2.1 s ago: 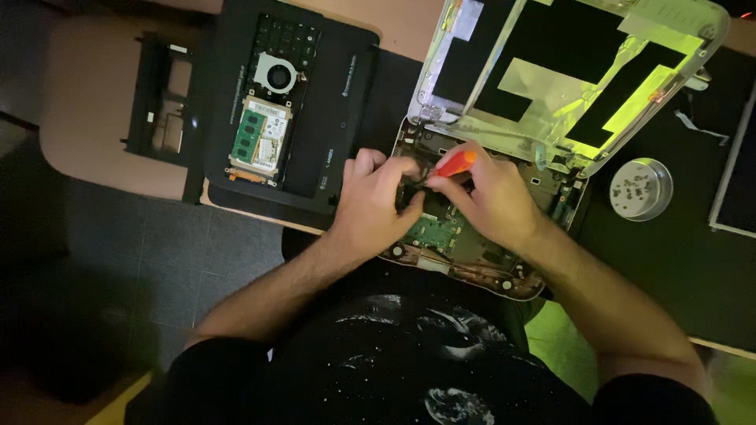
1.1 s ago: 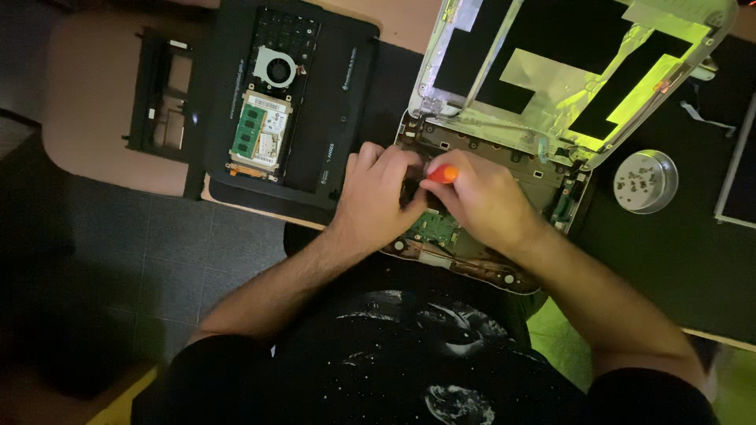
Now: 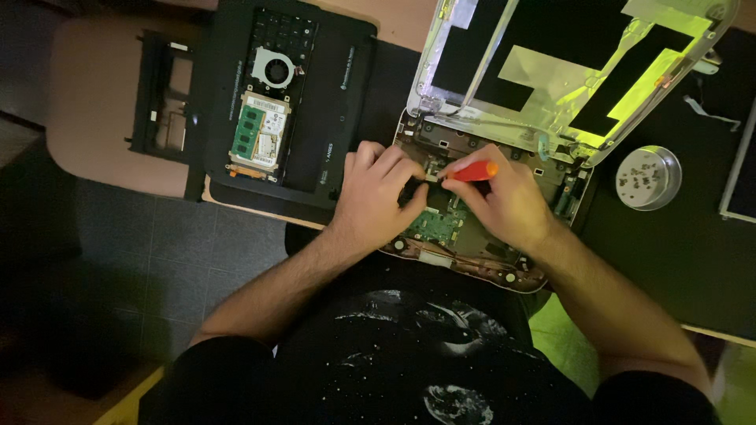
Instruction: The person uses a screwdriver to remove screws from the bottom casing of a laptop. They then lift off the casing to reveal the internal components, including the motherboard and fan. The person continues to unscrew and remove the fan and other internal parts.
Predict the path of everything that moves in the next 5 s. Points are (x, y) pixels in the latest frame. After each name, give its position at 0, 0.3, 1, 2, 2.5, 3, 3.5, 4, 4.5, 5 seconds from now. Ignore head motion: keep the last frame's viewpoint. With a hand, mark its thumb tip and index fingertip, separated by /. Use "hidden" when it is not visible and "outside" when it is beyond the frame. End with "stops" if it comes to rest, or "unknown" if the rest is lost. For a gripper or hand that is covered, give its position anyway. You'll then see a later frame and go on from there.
orange-handled screwdriver: (468, 174) (470, 169) (469, 165) (516, 159) (504, 160) (488, 165) (486, 164) (504, 159) (515, 156) (535, 168)
left hand: (423, 183)/(418, 182) (423, 184)/(418, 181) (426, 187)/(418, 180) (432, 189)/(418, 186) (418, 194)/(409, 191) (405, 189)/(411, 181) (422, 182)/(413, 179) (446, 160)/(439, 165) (460, 145)/(459, 144) (457, 173)/(451, 173)
right hand: (446, 178)/(461, 167) (442, 177)/(455, 163) (447, 171)/(457, 159) (482, 166)/(489, 156) (475, 170)/(481, 162) (462, 175)/(471, 168) (459, 182)/(463, 176) (476, 180)/(481, 174) (484, 173)/(493, 170) (501, 173)/(508, 161)

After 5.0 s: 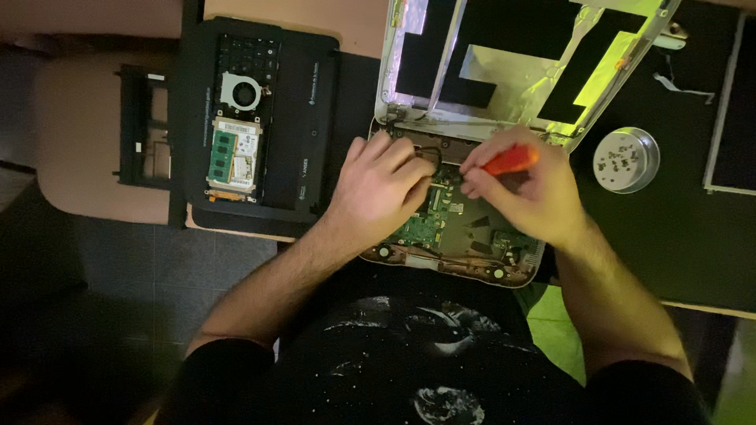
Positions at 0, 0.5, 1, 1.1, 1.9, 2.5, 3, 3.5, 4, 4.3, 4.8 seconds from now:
orange-handled screwdriver: (503, 163) (498, 205) (492, 220) (487, 225) (483, 218) (481, 222) (475, 227) (471, 225) (470, 225) (470, 224) (465, 217)
left hand: (430, 174)/(424, 175) (431, 183)/(420, 193) (447, 212)/(440, 188) (438, 186)/(437, 179) (450, 173)/(446, 170) (452, 172)/(449, 169) (443, 171)/(443, 172) (451, 174)/(442, 174) (453, 174)/(444, 162) (452, 175)/(449, 176) (447, 176)/(463, 165)
right hand: (471, 171)/(476, 158) (467, 198)/(479, 194) (467, 212)/(477, 208) (465, 215)/(471, 213) (463, 210)/(473, 207) (460, 215)/(467, 214) (466, 212)/(469, 221) (462, 213)/(468, 225) (458, 217)/(467, 226) (463, 213)/(474, 228) (460, 221)/(451, 210)

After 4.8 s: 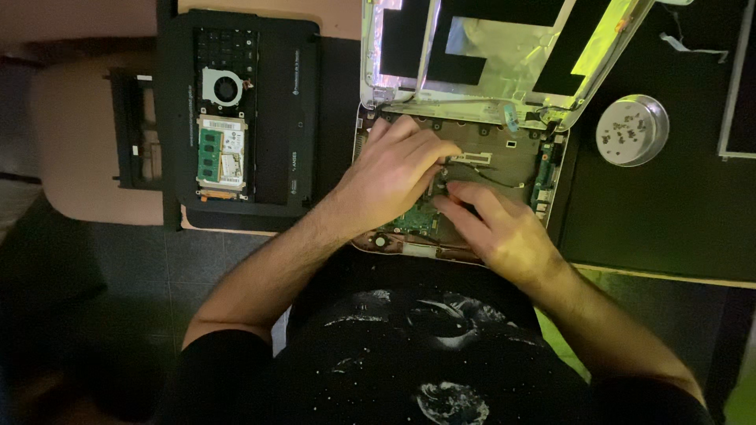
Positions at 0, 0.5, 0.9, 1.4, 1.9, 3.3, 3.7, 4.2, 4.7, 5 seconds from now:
orange-handled screwdriver: (458, 205) (461, 212) (460, 211) (525, 232) (555, 184) (475, 238) (463, 243) (441, 237) stops
left hand: (437, 164)/(453, 151) (442, 163)/(448, 154) (440, 158)/(444, 149) (408, 156)/(416, 167) (360, 189)/(369, 187) (406, 229)/(409, 224) (403, 224)/(399, 224) (407, 230)/(399, 227) stops
right hand: (453, 210)/(443, 199) (450, 215)/(443, 209) (450, 217)/(445, 218) (490, 221)/(515, 225) (521, 181)/(528, 168) (449, 239)/(462, 244) (445, 239)/(442, 238) (436, 233)/(433, 231) stops

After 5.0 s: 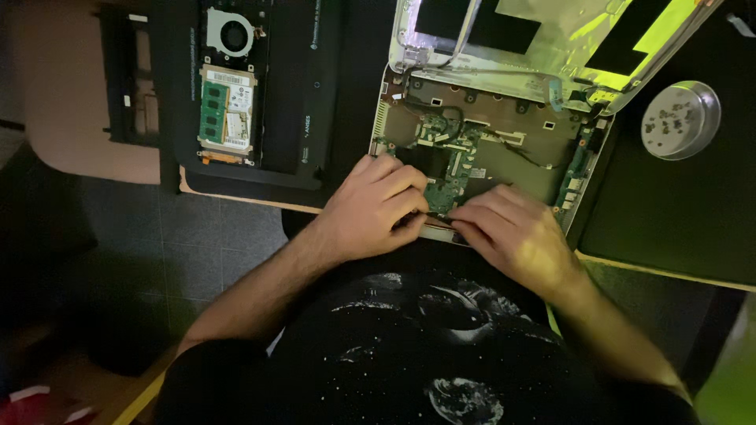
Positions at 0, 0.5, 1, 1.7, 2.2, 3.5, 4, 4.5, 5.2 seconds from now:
orange-handled screwdriver: (461, 223) (478, 231) (586, 213) (634, 239) (623, 240) (620, 238) (623, 237) stops
left hand: (427, 212)/(417, 209) (428, 216)/(419, 208) (433, 211)/(430, 205) (523, 205)/(528, 212) (529, 215)/(532, 210) (526, 206)/(527, 214) stops
right hand: (453, 220)/(454, 220) (464, 223)/(463, 220) (561, 213)/(560, 203) (570, 227)/(574, 226) stops

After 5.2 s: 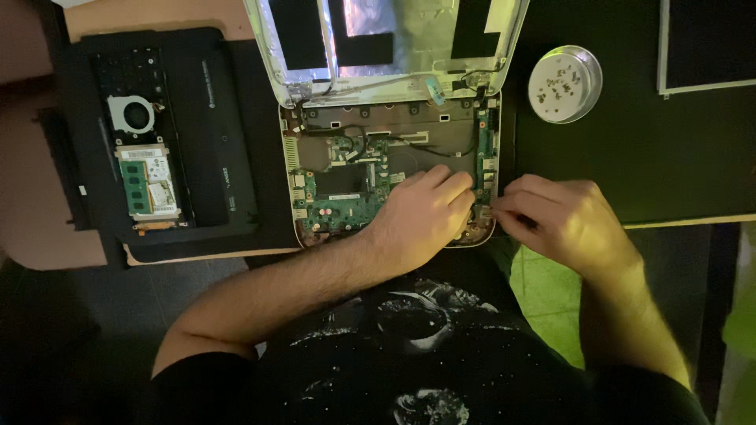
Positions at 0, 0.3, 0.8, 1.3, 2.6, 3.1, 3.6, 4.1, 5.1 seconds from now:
orange-handled screwdriver: (508, 214) (508, 212) (508, 214) (508, 212) (535, 191) (531, 176) (548, 188) stops
thin cable with white connectors: hidden hidden hidden hidden hidden hidden (474, 244) (496, 225) (395, 211)
left hand: (458, 200)/(454, 209) (459, 202)/(455, 210) (457, 207)/(460, 211) (455, 201)/(459, 214) (473, 198)/(469, 211) (444, 197)/(456, 204) (441, 229)/(457, 226) (465, 241)/(470, 223) (337, 242)/(332, 226)
right hand: (496, 208)/(496, 207) (496, 206)/(498, 206) (494, 214)/(496, 212) (494, 210)/(499, 213) (522, 191)/(518, 185) (517, 185)/(521, 176) (440, 256)/(455, 236) (439, 223)/(466, 226) (415, 200)/(429, 158)

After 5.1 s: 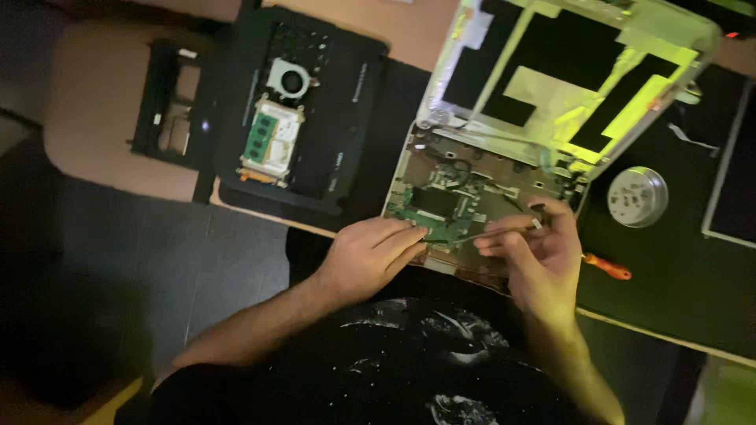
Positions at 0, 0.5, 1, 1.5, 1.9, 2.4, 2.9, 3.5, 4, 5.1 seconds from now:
orange-handled screwdriver: (604, 266) (604, 266) (604, 266) (604, 266) (604, 266) (587, 261) (590, 269) (551, 279) (536, 275) (529, 275)
thin cable with white connectors: (472, 237) (365, 215) (320, 155) (323, 144) stops
left hand: (424, 244)/(428, 229) (343, 229)/(339, 221) (305, 202)/(295, 204) (301, 196)/(297, 197) (355, 219)/(357, 229) (419, 222)/(396, 239) (498, 266)/(501, 254) (505, 255)/(495, 260) (512, 261)/(498, 256) (511, 262)/(498, 255)
right hand: (511, 234)/(532, 205) (436, 273)/(429, 190) (414, 292)/(397, 251) (419, 299)/(403, 276) (495, 272)/(496, 272) (589, 261)/(596, 247) (584, 277)/(592, 262) (545, 283)/(547, 270) (537, 274)/(540, 271) (532, 274)/(532, 270)

